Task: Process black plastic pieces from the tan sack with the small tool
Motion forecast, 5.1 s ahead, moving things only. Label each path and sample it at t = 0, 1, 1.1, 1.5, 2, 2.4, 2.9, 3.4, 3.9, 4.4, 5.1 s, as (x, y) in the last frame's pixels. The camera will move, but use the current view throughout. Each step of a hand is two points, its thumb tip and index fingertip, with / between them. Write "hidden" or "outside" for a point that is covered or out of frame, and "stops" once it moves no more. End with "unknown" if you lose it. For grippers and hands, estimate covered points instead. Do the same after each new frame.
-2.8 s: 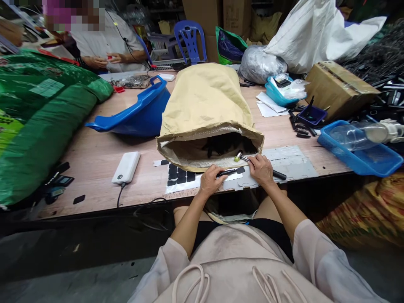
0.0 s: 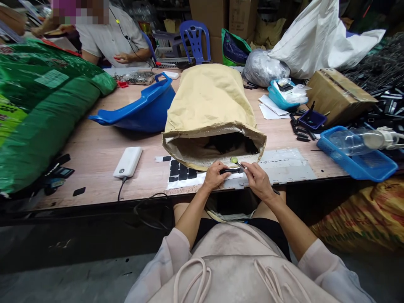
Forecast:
small hammer with yellow tip and black handle: (254, 176) (257, 179) (258, 173) (261, 167) (261, 167) (261, 167) (260, 167) (260, 167) (260, 166) (261, 168) (252, 186)
black plastic piece: (230, 170) (230, 170) (230, 170) (231, 170) (230, 170) (247, 205) hidden hidden hidden hidden hidden
left hand: (230, 173)/(230, 169) (230, 172)/(229, 170) (229, 173)/(229, 170) (230, 174)/(229, 171) (230, 172)/(228, 172) (244, 204)/(244, 201) (243, 205)/(246, 202) (211, 145)/(212, 141) (229, 172)/(229, 169) stops
right hand: (246, 169)/(240, 162) (247, 172)/(241, 164) (250, 166)/(245, 159) (250, 161)/(247, 158) (249, 162)/(248, 159) (249, 162)/(248, 160) (249, 162)/(248, 159) (249, 162)/(248, 160) (249, 162)/(248, 160) (251, 161)/(248, 160) (243, 178)/(235, 170)

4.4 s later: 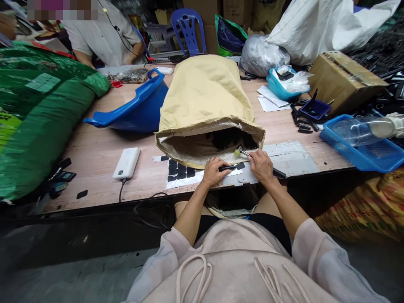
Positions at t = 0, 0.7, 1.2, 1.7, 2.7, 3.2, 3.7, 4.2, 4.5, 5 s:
small hammer with yellow tip and black handle: (261, 163) (252, 182) (257, 177) (262, 164) (261, 164) (261, 164) (261, 164) (261, 164) (261, 164) (256, 175)
black plastic piece: (227, 167) (226, 166) (228, 166) (228, 167) (235, 202) hidden hidden hidden hidden hidden
left hand: (229, 170)/(228, 166) (230, 169)/(228, 167) (230, 169)/(229, 166) (229, 170)/(228, 167) (236, 205)/(237, 202) (233, 169)/(235, 171) unknown
right hand: (250, 157)/(247, 155) (242, 174)/(234, 167) (247, 170)/(241, 162) (251, 159)/(248, 154) (250, 159)/(249, 157) (250, 159)/(249, 157) (249, 160)/(249, 157) (250, 159)/(249, 158) (250, 159)/(249, 157) (246, 167)/(241, 162)

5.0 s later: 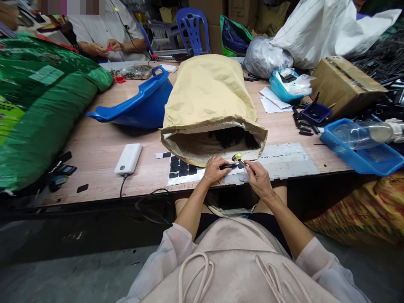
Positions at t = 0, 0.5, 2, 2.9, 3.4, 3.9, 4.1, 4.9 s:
small hammer with yellow tip and black handle: (256, 175) (252, 179) (262, 166) stops
black plastic piece: hidden hidden hidden hidden hidden (230, 156) (228, 162) (228, 166)
left hand: (230, 169)/(230, 165) (230, 168)/(229, 165) (229, 171)/(228, 167) (235, 207)/(238, 201) (237, 143)/(236, 144) (230, 158)/(229, 157) (225, 167)/(225, 165) (223, 172)/(226, 167)
right hand: (247, 167)/(242, 161) (242, 172)/(235, 166) (251, 160)/(250, 157) stops

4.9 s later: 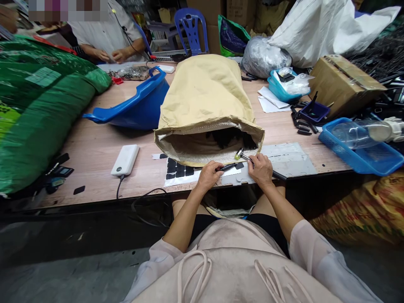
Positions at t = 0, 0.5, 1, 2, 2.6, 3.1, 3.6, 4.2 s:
small hammer with yellow tip and black handle: (260, 166) (261, 165) (261, 168) (254, 181) (263, 162) stops
left hand: (221, 173)/(224, 167) (223, 171)/(225, 166) (226, 169)/(226, 165) (226, 169)/(227, 165) (230, 173)/(229, 170) (235, 210)/(235, 206) unknown
right hand: (249, 161)/(249, 158) (249, 160)/(249, 158) (249, 159)/(248, 158) (244, 172)/(238, 165) (250, 156)/(248, 153) stops

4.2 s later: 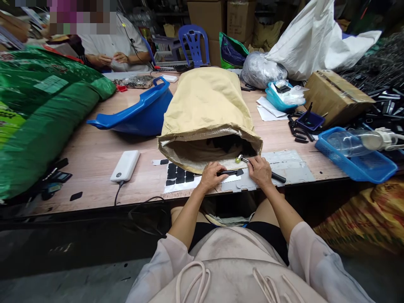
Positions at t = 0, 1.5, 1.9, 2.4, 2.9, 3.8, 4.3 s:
black plastic piece: (227, 173) (227, 171) (227, 172) (244, 208) hidden hidden hidden
left hand: (226, 175)/(226, 171) (227, 174)/(226, 171) (227, 175)/(226, 172) (239, 207)/(239, 205) (234, 210)/(236, 202) (221, 155)/(225, 153) (230, 176)/(231, 172)

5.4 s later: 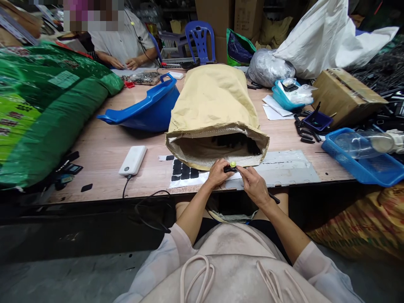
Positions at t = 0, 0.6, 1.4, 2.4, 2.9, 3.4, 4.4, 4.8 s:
small hammer with yellow tip and black handle: (255, 183) (261, 179) (265, 168) (265, 168) (266, 169) (266, 169) (266, 168) (256, 181)
left hand: (233, 172)/(231, 169) (232, 172)/(232, 169) (233, 172)/(232, 169) (240, 206)/(239, 202) (231, 146)/(231, 148) (231, 143)/(229, 142) (231, 173)/(231, 168) (232, 172)/(232, 167)
right hand: (243, 174)/(236, 166) (249, 169)/(244, 162) (253, 162)/(251, 159) (253, 162)/(251, 159) (253, 162)/(251, 160) (253, 162)/(252, 160) (253, 161)/(252, 159) (244, 172)/(238, 166)

